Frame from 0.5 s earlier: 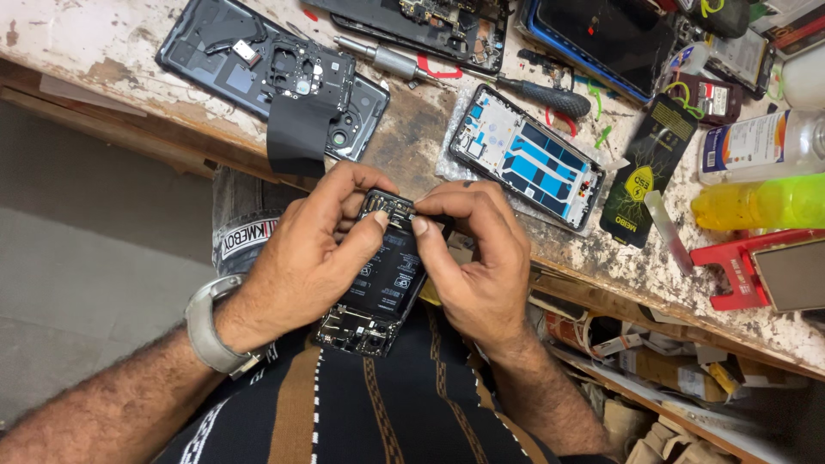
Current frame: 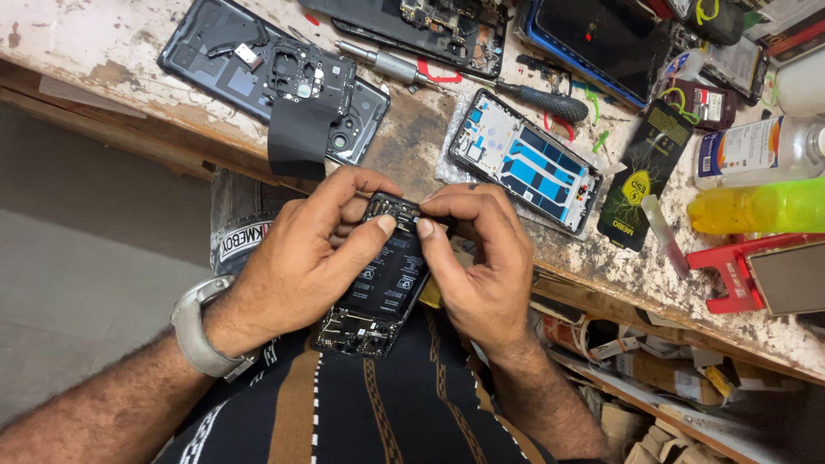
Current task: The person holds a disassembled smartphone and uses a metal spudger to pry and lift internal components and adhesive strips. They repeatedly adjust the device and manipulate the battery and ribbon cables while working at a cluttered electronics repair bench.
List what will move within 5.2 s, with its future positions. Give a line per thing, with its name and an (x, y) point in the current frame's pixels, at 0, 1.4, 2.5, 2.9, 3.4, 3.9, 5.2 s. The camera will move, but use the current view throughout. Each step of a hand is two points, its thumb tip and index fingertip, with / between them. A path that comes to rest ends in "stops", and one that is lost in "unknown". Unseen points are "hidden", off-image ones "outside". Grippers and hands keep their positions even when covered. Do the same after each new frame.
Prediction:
opened smartphone with exposed battery: (383, 277) (393, 277) (407, 282) (405, 285) (393, 284) (470, 267) (472, 171)
left hand: (386, 222)/(396, 194) (396, 230)/(400, 191) (400, 246)/(408, 204) (400, 246)/(410, 206) (378, 239)/(408, 207) (362, 229)/(406, 205) (429, 153)/(443, 125)
right hand: (425, 224)/(430, 208) (422, 227)/(428, 198) (423, 249)/(440, 227) (422, 247)/(443, 238) (416, 249)/(438, 234) (488, 291)/(521, 264) (468, 241)/(499, 174)

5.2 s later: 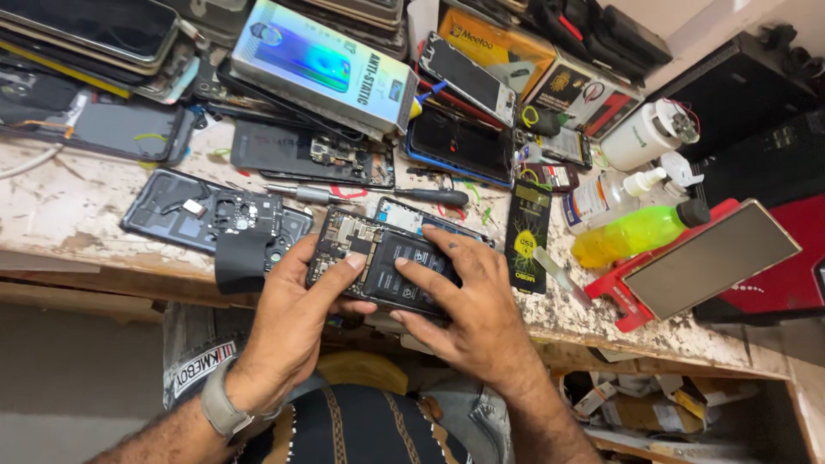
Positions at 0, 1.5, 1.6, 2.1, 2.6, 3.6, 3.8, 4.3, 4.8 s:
opened smartphone with exposed battery: (388, 266) (311, 67) (315, 71) (393, 139) (435, 237) (411, 233) (414, 232) (434, 228) (445, 275)
yellow plastic stool: (361, 372) (361, 372) (361, 372) (361, 372) (361, 372) (378, 396) (368, 411) outside outside
left hand: (354, 259)/(361, 238) (371, 346)/(383, 319) (373, 354)/(385, 326) (368, 365)/(379, 331) (389, 395)/(402, 363) (389, 391)/(384, 370) (391, 398)/(385, 377) (351, 421)/(338, 398) outside/(168, 445)
right hand: (400, 319)/(404, 263) (333, 117)/(338, 64) (335, 125)/(339, 63) (408, 193)/(415, 138) (439, 283)/(449, 241) (405, 299)/(458, 214) (404, 296)/(453, 221) (429, 294)/(480, 207) (443, 358)/(500, 302)

